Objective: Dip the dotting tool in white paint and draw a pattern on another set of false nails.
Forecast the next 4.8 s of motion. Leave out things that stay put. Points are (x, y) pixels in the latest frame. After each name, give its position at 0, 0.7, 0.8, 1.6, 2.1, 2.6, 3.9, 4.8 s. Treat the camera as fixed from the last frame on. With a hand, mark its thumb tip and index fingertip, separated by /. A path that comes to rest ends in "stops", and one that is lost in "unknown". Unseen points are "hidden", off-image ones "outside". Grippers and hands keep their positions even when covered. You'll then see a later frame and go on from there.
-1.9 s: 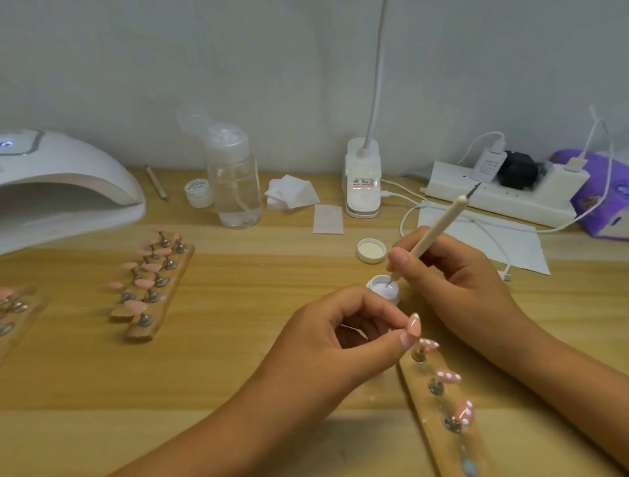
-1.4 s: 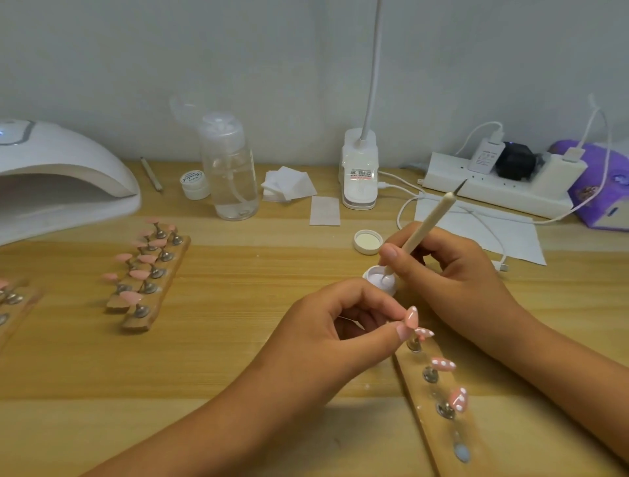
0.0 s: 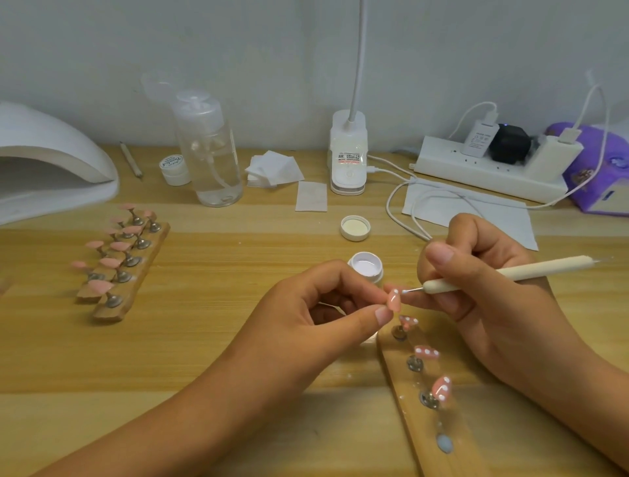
cream double-ended dotting tool: (508, 274) (504, 279) (502, 279) (504, 280) (503, 281) (503, 281) (434, 232) (532, 242)
right hand: (422, 259)/(464, 278) (423, 265)/(457, 283) (424, 265)/(458, 283) (425, 266)/(458, 281) (424, 268)/(457, 283) (427, 266)/(458, 284) (363, 219)/(389, 248) (450, 222)/(448, 226)

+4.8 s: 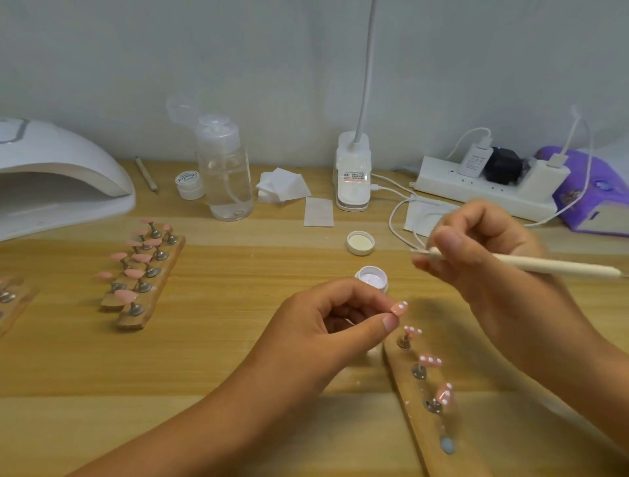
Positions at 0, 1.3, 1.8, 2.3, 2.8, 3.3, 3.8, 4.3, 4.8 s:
cream double-ended dotting tool: (523, 263) (506, 302) (507, 295) (507, 289) (498, 292) stops
left hand: (401, 323)/(406, 317) (407, 333)/(401, 330) (408, 327)/(402, 324) (404, 316)/(398, 312) (401, 323)/(396, 318) stops
right hand: (453, 244)/(449, 246) (428, 288)/(456, 306) (428, 274)/(461, 298) (424, 273)/(460, 294) (422, 276)/(451, 298) (419, 278)/(449, 299) (422, 279)/(452, 299) stops

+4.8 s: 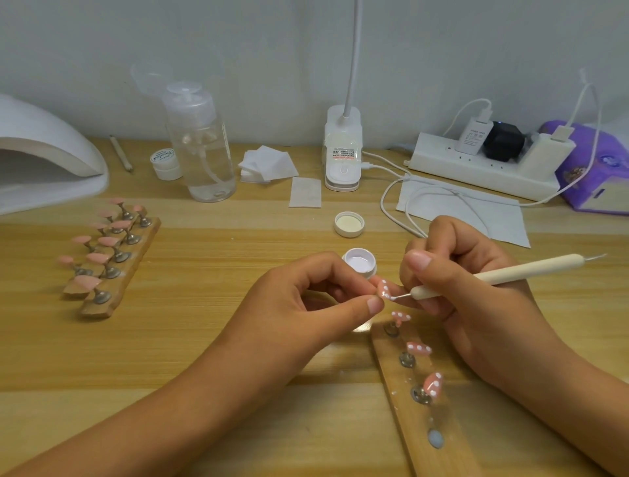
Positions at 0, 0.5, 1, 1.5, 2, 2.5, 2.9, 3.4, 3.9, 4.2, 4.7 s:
cream double-ended dotting tool: (497, 276) (506, 250) (503, 250) (511, 257) (472, 239) (438, 222) (413, 209) (403, 210) (407, 209) (479, 219) (497, 246)
pink false nail on metal stand: (383, 290) (391, 283) (455, 415) (446, 432) stops
pink false nail on metal stand: hidden outside outside outside (423, 395) (367, 300) (325, 229) (326, 239) (332, 239) (355, 259) (385, 288)
left hand: (385, 307)/(380, 303) (405, 310)/(402, 287) (462, 423)/(457, 413) (431, 430)/(399, 430) unknown
right hand: (412, 260)/(445, 282) (444, 213)/(467, 245) (439, 210)/(460, 240) (444, 203)/(448, 246) unknown

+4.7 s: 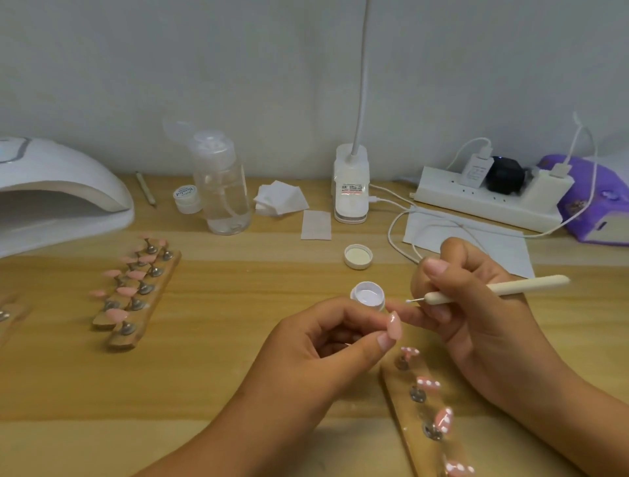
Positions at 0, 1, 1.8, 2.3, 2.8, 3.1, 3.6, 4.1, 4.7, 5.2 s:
cream double-ended dotting tool: (497, 289) (490, 297) (489, 297) (489, 296) (489, 294) (488, 295) (486, 296) (487, 294) (475, 262) (434, 257)
pink false nail on metal stand: (394, 327) (398, 331) (398, 331) (399, 331) (399, 329) (399, 330) (399, 331) (398, 329) (362, 295) (341, 278)
left hand: (405, 343)/(404, 337) (403, 350)/(406, 340) (406, 347)/(407, 337) (405, 347)/(407, 338) (406, 347)/(409, 338) (405, 348)/(409, 338) (406, 347)/(409, 338) (404, 346)/(410, 338) (378, 311)/(378, 292) (357, 293)/(358, 269)
right hand: (416, 275)/(454, 297) (418, 287)/(449, 302) (407, 285)/(448, 301) (406, 286)/(447, 303) (414, 277)/(449, 298) (414, 278)/(449, 303) (410, 282)/(446, 300) (414, 278)/(445, 299) (413, 257)/(405, 234) (396, 269)/(381, 265)

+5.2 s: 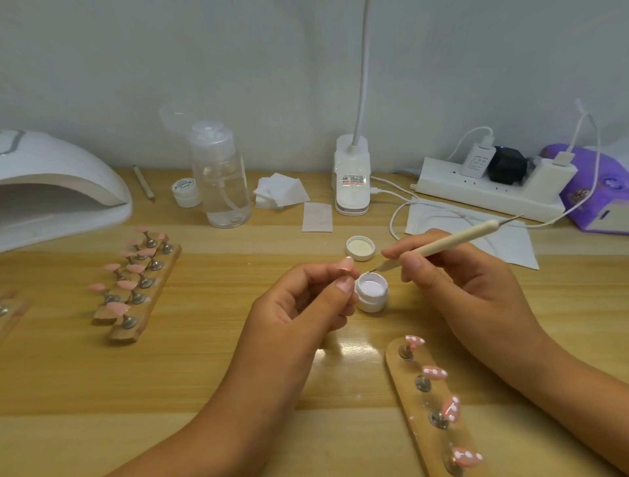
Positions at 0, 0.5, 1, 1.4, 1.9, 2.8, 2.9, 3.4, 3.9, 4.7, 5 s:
cream double-ended dotting tool: (439, 245) (425, 251) (442, 243) (497, 259) (494, 279) (487, 282) stops
pink false nail on metal stand: (346, 267) (350, 269) (354, 272) (380, 298) (395, 311) (398, 314) stops
left hand: (363, 282)/(362, 258) (354, 287)/(366, 264) (356, 289)/(370, 266) (393, 313)/(395, 306) (401, 333)/(404, 326) (404, 334)/(404, 329) stops
right hand: (401, 258)/(385, 254) (387, 268)/(376, 270) (407, 257)/(386, 254) (427, 258)/(448, 253) (422, 263)/(446, 280) (414, 266)/(455, 287) (422, 261)/(457, 285) (421, 263)/(456, 286) (421, 263)/(455, 287) (418, 264)/(457, 290) (415, 270)/(459, 290)

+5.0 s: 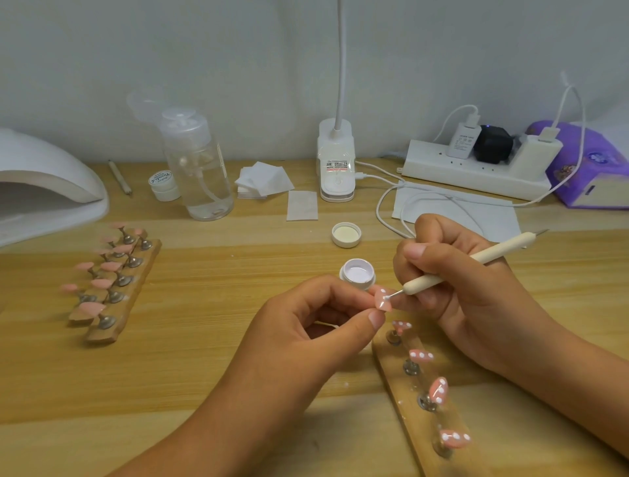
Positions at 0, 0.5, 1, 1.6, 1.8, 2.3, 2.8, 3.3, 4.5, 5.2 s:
cream double-ended dotting tool: (470, 263) (469, 262) (469, 260) (467, 216) (440, 216) (407, 234) (442, 223) (492, 260) (480, 270) (479, 269)
pink false nail on metal stand: (382, 300) (382, 300) (384, 301) (352, 269) (337, 258) (336, 257) (341, 261) (374, 290) (379, 295) (380, 296)
left hand: (386, 320)/(390, 315) (388, 320)/(388, 317) (387, 322)/(390, 317) (357, 287)/(365, 277) (342, 274)/(351, 261) (342, 273)/(348, 264) (346, 276)/(352, 268) (380, 311)/(385, 304) (384, 316)/(385, 312) (385, 318)/(385, 314)
right hand: (397, 252)/(442, 270) (401, 248)/(438, 270) (406, 242)/(441, 267) (404, 226)/(390, 213) (394, 227)/(373, 230) (371, 249)/(357, 259) (400, 232)/(377, 235) (411, 249)/(445, 257) (403, 261)/(438, 274) (404, 259)/(439, 273)

